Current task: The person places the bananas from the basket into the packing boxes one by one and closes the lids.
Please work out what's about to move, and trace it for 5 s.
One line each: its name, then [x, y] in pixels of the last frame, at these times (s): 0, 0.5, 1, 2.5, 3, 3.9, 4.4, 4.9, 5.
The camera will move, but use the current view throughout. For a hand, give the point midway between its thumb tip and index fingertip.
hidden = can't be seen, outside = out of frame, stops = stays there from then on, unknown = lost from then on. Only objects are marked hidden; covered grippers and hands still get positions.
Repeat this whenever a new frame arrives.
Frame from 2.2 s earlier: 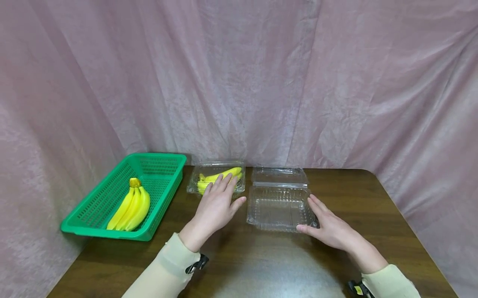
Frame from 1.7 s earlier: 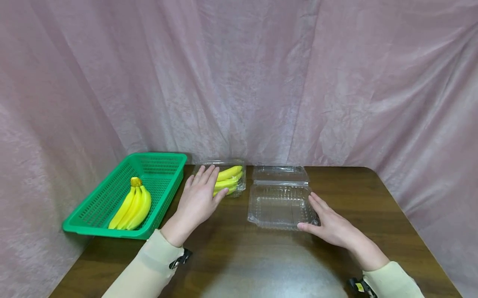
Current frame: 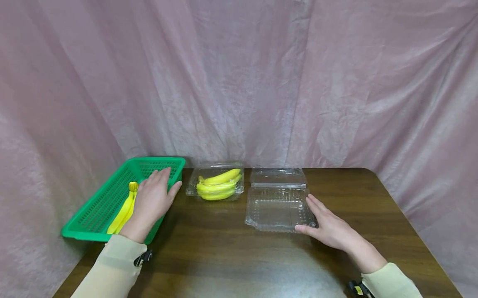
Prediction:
yellow banana bunch: [127, 210] [127, 210] [127, 210] [137, 204] [138, 202] stops
left hand: [174, 176] [162, 176] [153, 178] [139, 194] [140, 198] [143, 204] stops

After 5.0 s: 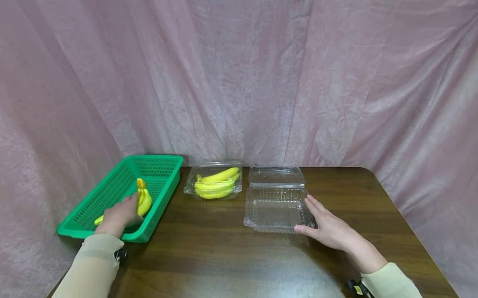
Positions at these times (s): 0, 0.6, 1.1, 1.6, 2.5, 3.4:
yellow banana bunch: [140, 205] [139, 204] [136, 201] [135, 197] [145, 176] [181, 172]
left hand: [138, 205] [140, 204] [137, 202] [136, 192] [146, 171] [184, 168]

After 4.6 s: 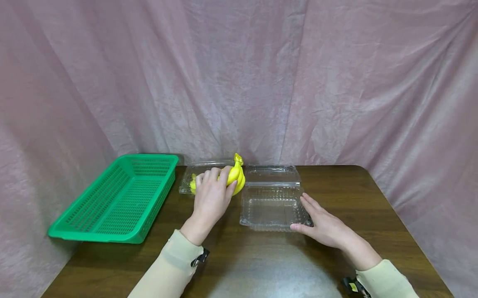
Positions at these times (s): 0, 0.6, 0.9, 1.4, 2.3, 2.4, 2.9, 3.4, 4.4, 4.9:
yellow banana bunch: hidden [242, 182] [250, 184] [263, 188] [275, 191] [275, 192] [276, 195] [278, 199] [279, 206] [280, 207]

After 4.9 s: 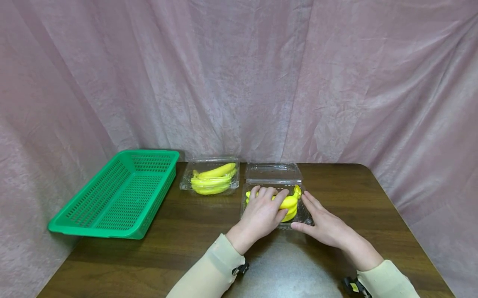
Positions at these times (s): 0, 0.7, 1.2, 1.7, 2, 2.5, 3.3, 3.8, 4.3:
left hand: [285, 200] [284, 202] [284, 199] [267, 184] [262, 180] [259, 179] stops

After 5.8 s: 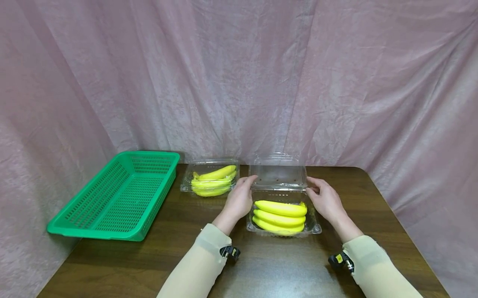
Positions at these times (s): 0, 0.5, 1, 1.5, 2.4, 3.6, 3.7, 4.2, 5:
clear plastic clamshell box: [281, 199] [282, 199] [282, 197] [281, 197] [283, 200] [283, 207] [283, 209] [282, 213] [282, 214]
left hand: [251, 182] [251, 183] [251, 182] [247, 177] [249, 180] [246, 184] [247, 185] [246, 189] [255, 205]
right hand: [304, 182] [306, 182] [308, 181] [307, 184] [306, 188] [309, 192] [311, 193] [314, 196] [311, 207]

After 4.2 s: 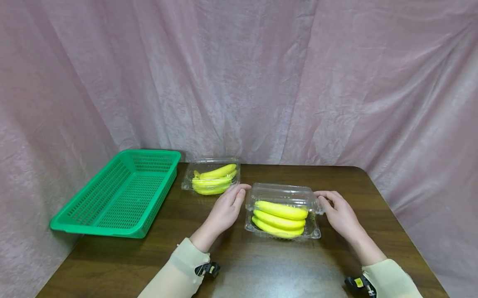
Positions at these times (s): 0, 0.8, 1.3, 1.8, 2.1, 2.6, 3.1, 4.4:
yellow banana bunch: [280, 219] [280, 219] [280, 218] [280, 216] [280, 213] [281, 207] [281, 203] [280, 203]
clear plastic clamshell box: [282, 212] [282, 213] [282, 214] [282, 211] [282, 208] [282, 202] [282, 198] [281, 198]
left hand: [246, 188] [255, 204] [255, 207] [256, 205] [256, 202] [258, 196] [257, 191] [249, 197]
right hand: [314, 195] [311, 206] [307, 212] [306, 209] [306, 206] [305, 199] [304, 195] [310, 200]

